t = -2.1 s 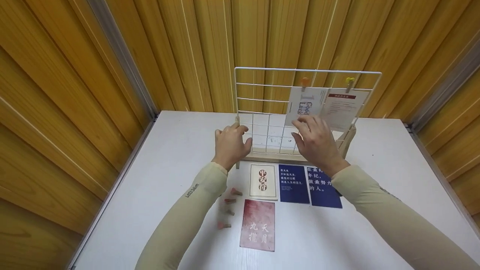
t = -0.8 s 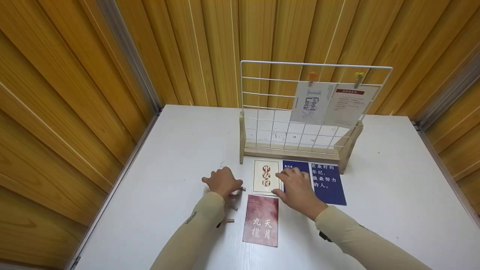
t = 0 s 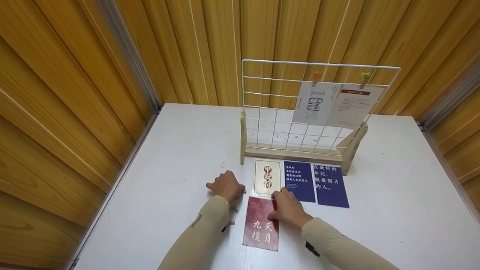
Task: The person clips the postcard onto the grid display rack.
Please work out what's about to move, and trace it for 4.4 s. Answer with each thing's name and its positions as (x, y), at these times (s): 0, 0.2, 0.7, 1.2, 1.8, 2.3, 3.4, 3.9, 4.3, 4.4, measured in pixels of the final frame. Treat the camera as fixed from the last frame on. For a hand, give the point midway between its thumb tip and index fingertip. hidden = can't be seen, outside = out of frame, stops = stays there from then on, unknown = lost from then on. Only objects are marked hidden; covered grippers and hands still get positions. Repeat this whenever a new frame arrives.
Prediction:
red postcard with white calligraphy: (261, 223) (260, 223) (261, 221) (261, 214) (262, 190) (264, 156) (267, 113) (270, 102) stops
light pink heart clip: (244, 191) (243, 191) (240, 188) (239, 186) (237, 177) (238, 166) (236, 159) hidden hidden hidden
left hand: (243, 190) (243, 189) (242, 185) (242, 181) (241, 174) (242, 165) (242, 157) (244, 153) (244, 149) (244, 148)
right hand: (274, 212) (273, 212) (273, 208) (275, 198) (278, 176) (283, 145) (289, 103) (292, 94) (290, 91) (289, 91)

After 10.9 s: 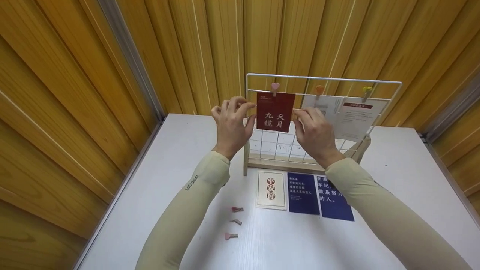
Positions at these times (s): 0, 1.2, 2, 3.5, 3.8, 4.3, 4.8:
cream postcard with red emblem: (271, 189) (271, 189) (271, 189) (271, 189) (268, 191) (268, 186) (267, 174)

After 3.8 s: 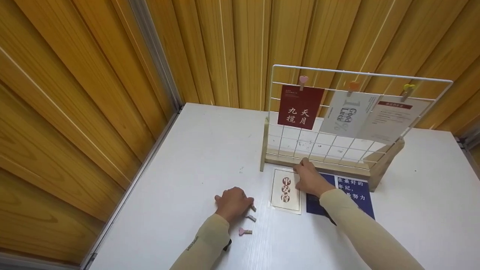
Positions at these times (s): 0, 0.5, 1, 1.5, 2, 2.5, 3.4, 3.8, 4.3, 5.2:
cream postcard with red emblem: (286, 190) (286, 184) (286, 172) (287, 159) (289, 148) (290, 146) (291, 143) stops
magenta wooden clip: (253, 207) (252, 201) (254, 198) (256, 197) (256, 195) (258, 189) (269, 153) (276, 143) hidden hidden
left hand: (252, 205) (253, 199) (256, 197) (258, 197) (259, 196) (261, 190) (274, 155) (282, 146) (295, 134) (295, 130)
right hand: (300, 180) (303, 172) (302, 160) (302, 153) (306, 143) (307, 140) (309, 134) stops

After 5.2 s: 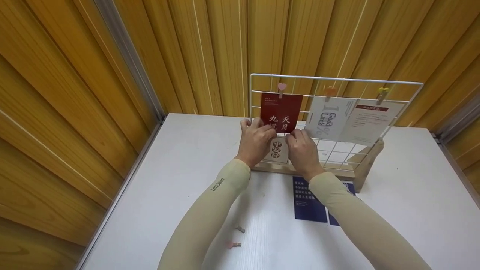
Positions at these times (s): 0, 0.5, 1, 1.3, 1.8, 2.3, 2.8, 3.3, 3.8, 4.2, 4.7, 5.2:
left hand: (278, 137) (276, 136) (276, 134) (278, 133) (275, 135) (270, 140) (265, 150) (255, 165) (245, 179) (241, 200) (238, 221) (236, 229)
right hand: (292, 140) (292, 139) (293, 140) (294, 139) (294, 141) (302, 143) (315, 147) (322, 155) (320, 162) (317, 172) (318, 186) (317, 192)

